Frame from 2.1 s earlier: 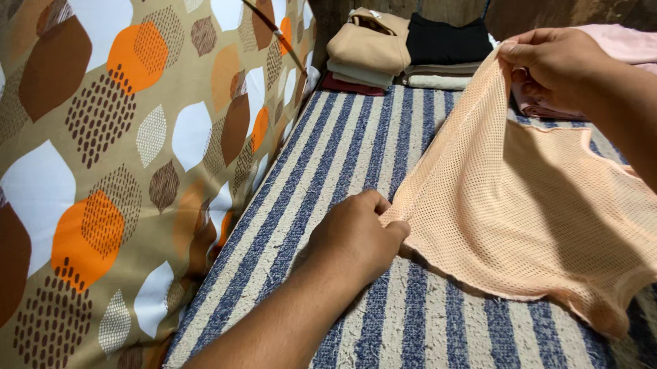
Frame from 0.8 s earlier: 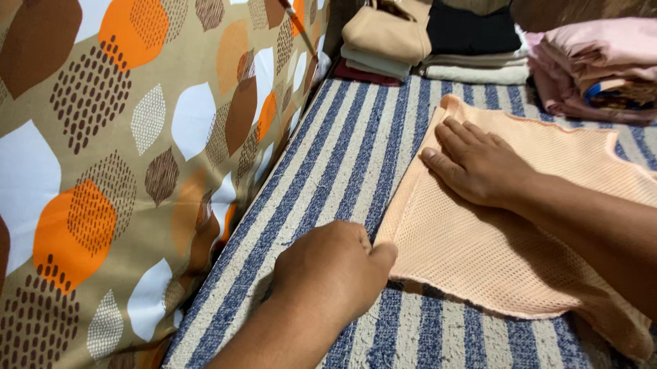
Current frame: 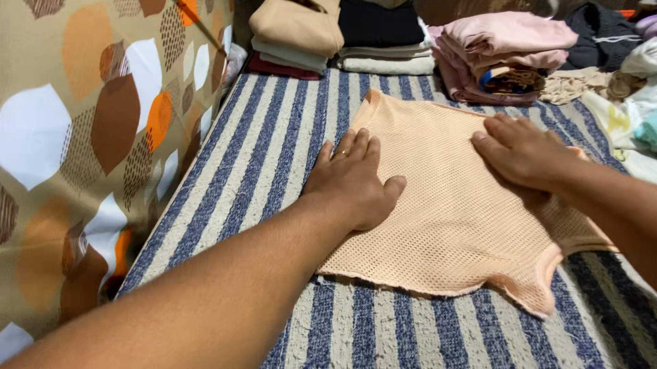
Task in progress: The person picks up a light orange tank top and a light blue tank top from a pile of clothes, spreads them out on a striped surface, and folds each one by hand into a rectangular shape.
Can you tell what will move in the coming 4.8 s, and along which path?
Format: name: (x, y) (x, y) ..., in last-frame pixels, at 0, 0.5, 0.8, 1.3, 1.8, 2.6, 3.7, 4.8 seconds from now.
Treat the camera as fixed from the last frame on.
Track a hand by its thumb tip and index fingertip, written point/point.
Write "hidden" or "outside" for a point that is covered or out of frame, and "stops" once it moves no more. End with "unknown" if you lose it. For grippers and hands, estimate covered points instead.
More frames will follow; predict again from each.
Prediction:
light orange mesh tank top: (457, 190) (457, 190) (449, 193) (444, 192) (441, 186) (443, 184) (472, 199) (472, 199)
left hand: (400, 178)/(373, 137) (404, 131)/(389, 99) (407, 134)/(385, 96) (406, 130)/(380, 93) (405, 123)/(376, 90) (379, 78)/(372, 80) (430, 200)/(399, 154) (477, 233)/(448, 180)
right hand: (473, 135)/(480, 117) (456, 130)/(473, 108) (445, 127)/(458, 120) (435, 115)/(442, 112) (402, 95)/(411, 96) (401, 94)/(411, 91) (526, 223)/(522, 188) (559, 253)/(540, 234)

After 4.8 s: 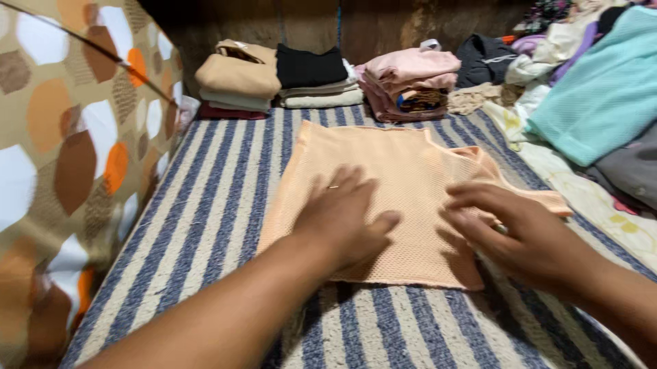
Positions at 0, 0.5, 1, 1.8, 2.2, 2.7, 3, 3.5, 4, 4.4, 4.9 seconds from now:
light orange mesh tank top: (390, 195) (390, 195) (392, 200) (395, 201) (394, 201) (395, 199) (397, 200) (401, 197) (394, 192) (407, 197) (395, 194)
left hand: (394, 217)/(371, 181) (434, 219)/(412, 186) (443, 221)/(421, 185) (440, 224)/(422, 188) (443, 224)/(423, 188) (443, 226)/(424, 187) (444, 225)/(425, 188) (450, 216)/(426, 181) (459, 144)/(444, 145) (487, 150)/(478, 151) (511, 222)/(486, 212)
right hand: (461, 224)/(450, 213) (513, 193)/(516, 192) (493, 146)/(491, 148) (513, 139)/(515, 150) (539, 135)/(533, 157) (544, 146)/(538, 155) (552, 139)/(543, 145) (547, 140)/(547, 133) (547, 136)/(543, 134) (571, 166)/(581, 169) (559, 202)/(572, 203)

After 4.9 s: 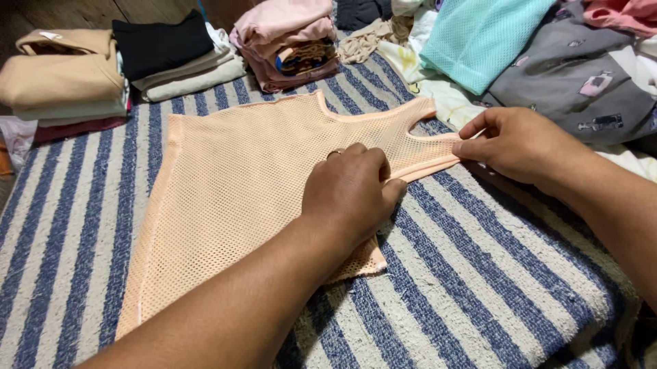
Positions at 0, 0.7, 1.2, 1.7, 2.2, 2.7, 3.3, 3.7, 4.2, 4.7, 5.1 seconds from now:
left hand: (405, 186)/(381, 181) (401, 200)/(385, 191) (403, 234)/(373, 181) (400, 244)/(359, 187) (240, 275)/(217, 231) (216, 222)/(189, 191) (231, 140)/(193, 124) (217, 131)/(177, 117) (228, 132)/(192, 117) (236, 126)/(196, 110) (230, 126)/(191, 111)
right hand: (450, 148)/(463, 144) (460, 156)/(464, 151) (385, 159)/(397, 127) (373, 155)/(386, 119) (308, 174)/(321, 152) (251, 221)/(262, 175) (250, 193)/(263, 149) (248, 193)/(262, 149) (244, 192)/(258, 148) (280, 114)/(299, 89) (283, 137)/(302, 115)

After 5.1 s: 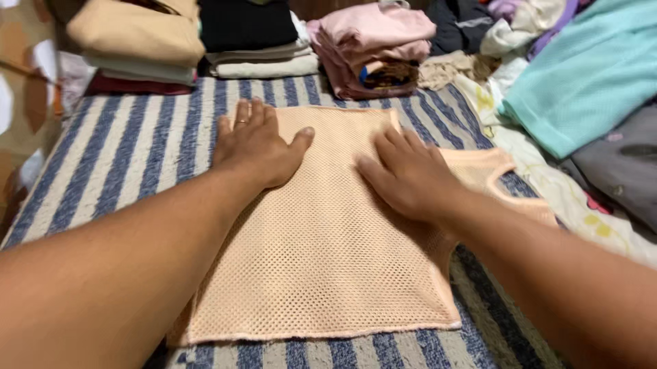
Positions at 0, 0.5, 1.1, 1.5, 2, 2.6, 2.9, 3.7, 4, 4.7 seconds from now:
light orange mesh tank top: (349, 200) (349, 200) (349, 200) (349, 200) (356, 217) (363, 198) (363, 192) (371, 201) (368, 208) (368, 251)
left hand: (308, 131)/(268, 102) (277, 178)/(242, 138) (264, 318)/(249, 238) (239, 344)/(232, 260) (193, 319)/(202, 308) (219, 196)/(227, 203) (238, 189)/(228, 193) (254, 271)/(248, 236) (236, 250)/(237, 239) (206, 361)/(215, 341)
right hand: (360, 157)/(378, 137) (374, 177)/(395, 145) (395, 351)/(384, 269) (411, 361)/(399, 286) (446, 330)/(441, 313) (466, 225)/(459, 219) (431, 197)/(434, 186) (428, 279)/(417, 246) (438, 262)/(432, 241) (467, 309)/(453, 289)

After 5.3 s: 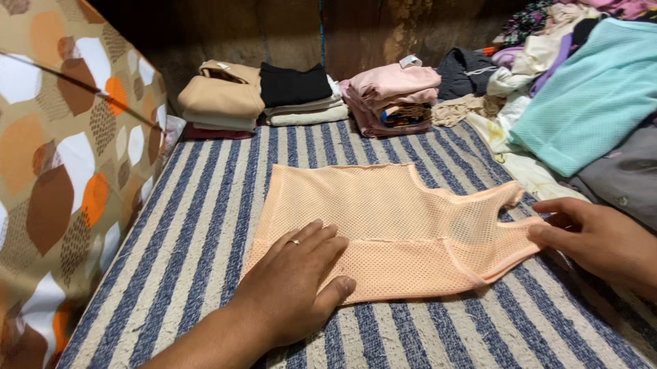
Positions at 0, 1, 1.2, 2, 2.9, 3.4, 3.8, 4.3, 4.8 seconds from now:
light orange mesh tank top: (385, 231) (388, 229) (385, 229) (390, 229) (390, 229) (390, 229) (392, 225) (389, 238) (387, 244)
left hand: (350, 281)/(343, 238) (346, 279)/(338, 239) (345, 278)/(335, 239) (324, 264)/(311, 224) (310, 234)/(298, 207) (323, 191)/(301, 163) (290, 168)/(284, 156) (277, 217)/(277, 215) (310, 228)/(310, 219)
right hand: (538, 228)/(540, 213) (500, 204)/(501, 185) (501, 208)/(500, 197) (382, 284)/(377, 238) (396, 240)/(395, 197) (381, 190)/(388, 162) (404, 163)/(405, 158) (431, 220)/(432, 213) (420, 210)/(416, 204)

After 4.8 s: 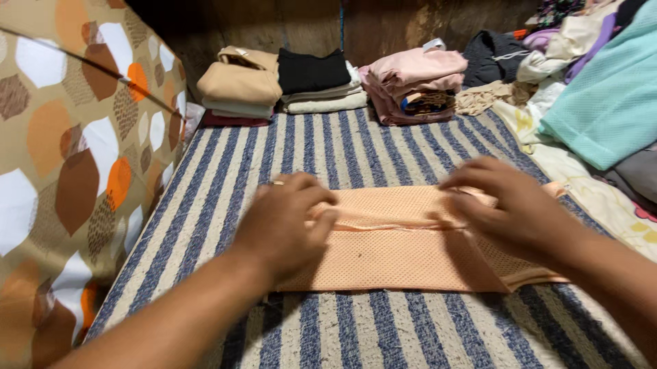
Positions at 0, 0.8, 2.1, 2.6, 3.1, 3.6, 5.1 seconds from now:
light orange mesh tank top: (411, 236) (418, 234) (418, 237) (418, 237) (418, 237) (418, 237) (432, 241)
left hand: (333, 216)/(332, 207) (354, 231)/(347, 230) (382, 211)/(370, 183) (338, 214)/(310, 182) (431, 221)/(418, 188) (475, 238)/(453, 193) (426, 232)/(409, 194)
right hand: (447, 201)/(442, 196) (443, 223)/(453, 219) (380, 217)/(375, 200) (419, 219)/(432, 183) (449, 213)/(452, 181) (530, 215)/(536, 186) (603, 208)/(602, 212)

